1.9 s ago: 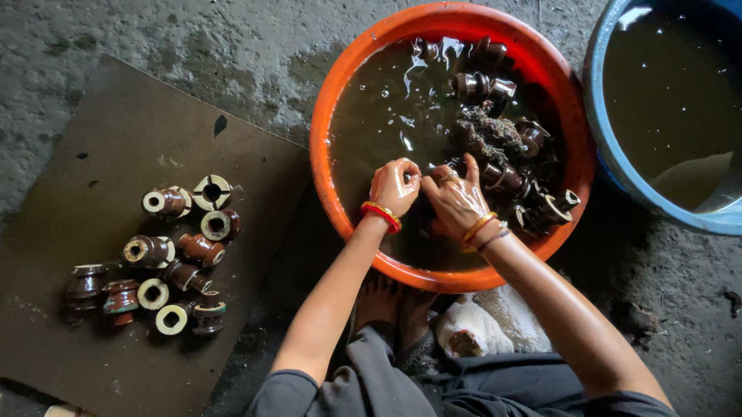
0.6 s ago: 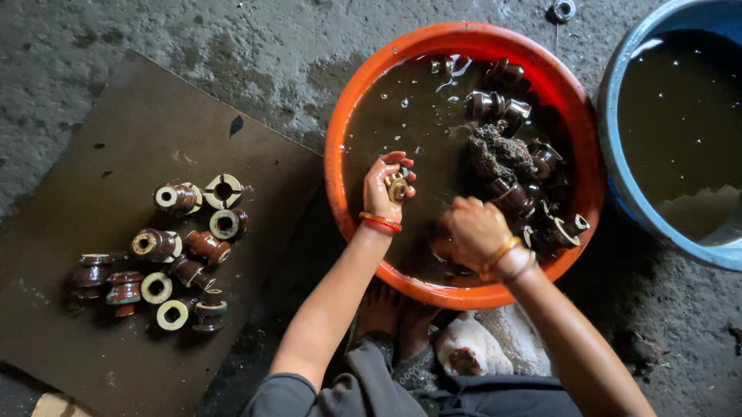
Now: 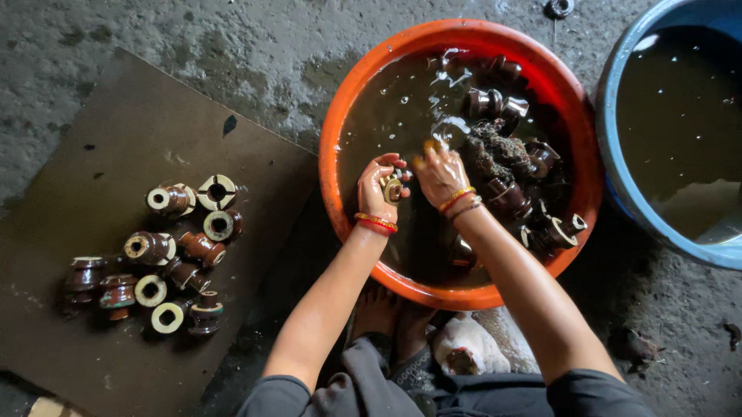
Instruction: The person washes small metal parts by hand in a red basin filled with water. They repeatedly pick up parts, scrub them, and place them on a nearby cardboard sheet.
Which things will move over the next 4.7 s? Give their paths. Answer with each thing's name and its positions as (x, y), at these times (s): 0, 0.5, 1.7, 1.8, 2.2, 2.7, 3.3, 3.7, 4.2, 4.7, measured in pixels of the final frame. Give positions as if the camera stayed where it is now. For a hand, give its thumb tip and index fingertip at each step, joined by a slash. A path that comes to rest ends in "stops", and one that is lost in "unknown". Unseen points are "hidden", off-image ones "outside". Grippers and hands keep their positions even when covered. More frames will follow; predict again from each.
handful of brass washers and nuts: (393, 186) (392, 191) (410, 199) (411, 202) (392, 183) (387, 180) (373, 176) (377, 177) (395, 180) (417, 186)
left hand: (388, 170)/(394, 158) (389, 172)/(392, 163) (402, 164)/(420, 171) (401, 163)/(423, 173) (376, 156)/(400, 153) (373, 156)/(395, 152) (350, 158)/(371, 145) (354, 158)/(371, 147) (379, 155)/(402, 153) (406, 164)/(433, 167)
right hand: (420, 169)/(418, 161) (429, 207)/(436, 204) (425, 181)/(425, 178) (417, 178)/(418, 171) (440, 207)/(441, 204) (437, 233)/(444, 229) (408, 241)/(389, 222) (405, 217)/(398, 211) (434, 202)/(434, 186) (439, 162)/(431, 158)

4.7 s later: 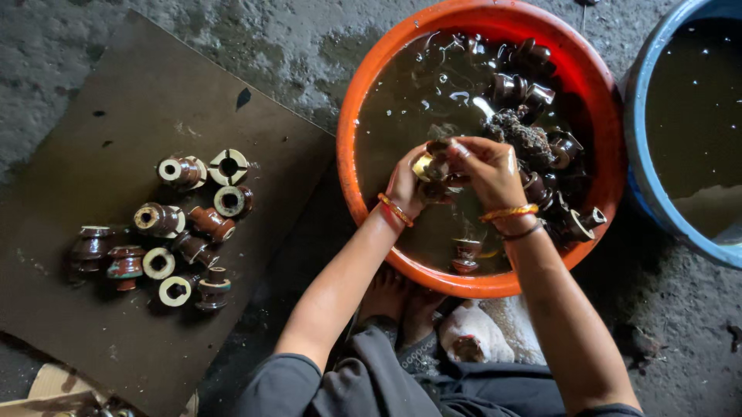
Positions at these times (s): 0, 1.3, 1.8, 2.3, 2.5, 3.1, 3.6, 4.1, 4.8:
handful of brass washers and nuts: (430, 171) hidden outside hidden hidden hidden hidden hidden hidden
left hand: (421, 148)/(448, 153) (168, 277)/(190, 270) outside (167, 236)/(166, 236) (376, 182)/(371, 167) unknown

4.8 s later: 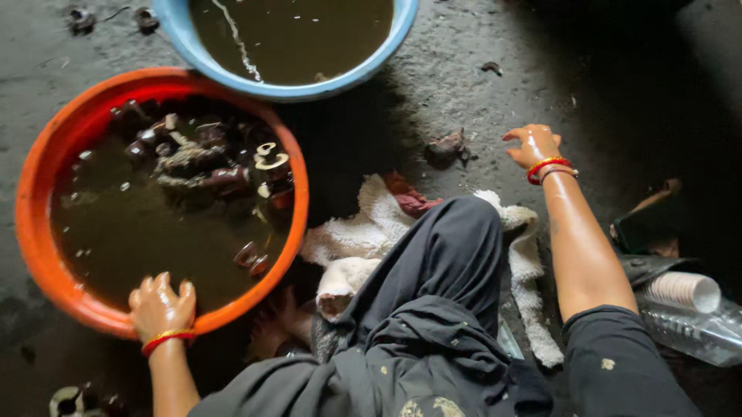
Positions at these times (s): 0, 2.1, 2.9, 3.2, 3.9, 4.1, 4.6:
grey steel wool scrubber: (189, 162) hidden (175, 219) (174, 195) (182, 196) (185, 187) (166, 192)
brown ceramic insulator with white rim: hidden hidden (187, 210) (186, 201) (189, 197) (196, 193) hidden
left hand: (189, 280)/(166, 270) (129, 194)/(149, 191) (144, 202)/(178, 187) (154, 193)/(183, 174) (151, 192)/(185, 169) (155, 190)/(177, 164) (188, 212)/(155, 209)
right hand: (506, 152)/(503, 137) (203, 246)/(183, 236) (188, 236)/(179, 207) (201, 217)/(172, 196) (210, 218)/(183, 198) (214, 210)/(186, 194) (202, 215)/(168, 194)

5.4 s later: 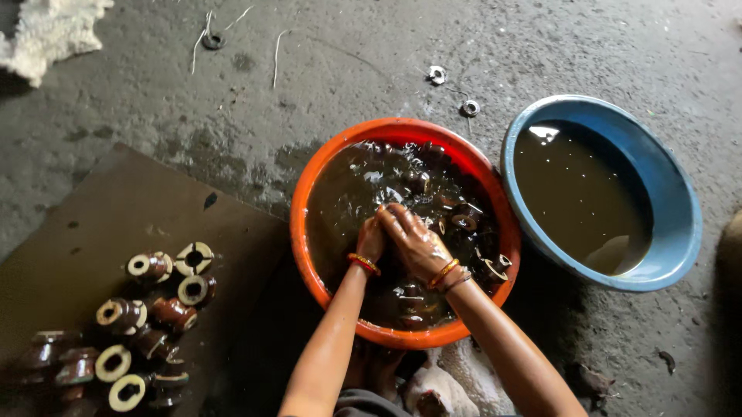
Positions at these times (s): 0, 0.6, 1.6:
grey steel wool scrubber: (391, 210) (410, 217) (382, 214)
left hand: (382, 197)/(400, 205) (402, 215)/(398, 204) (377, 211)/(397, 211)
right hand: (397, 239)/(381, 209) (415, 213)/(416, 198) (376, 231)/(379, 214)

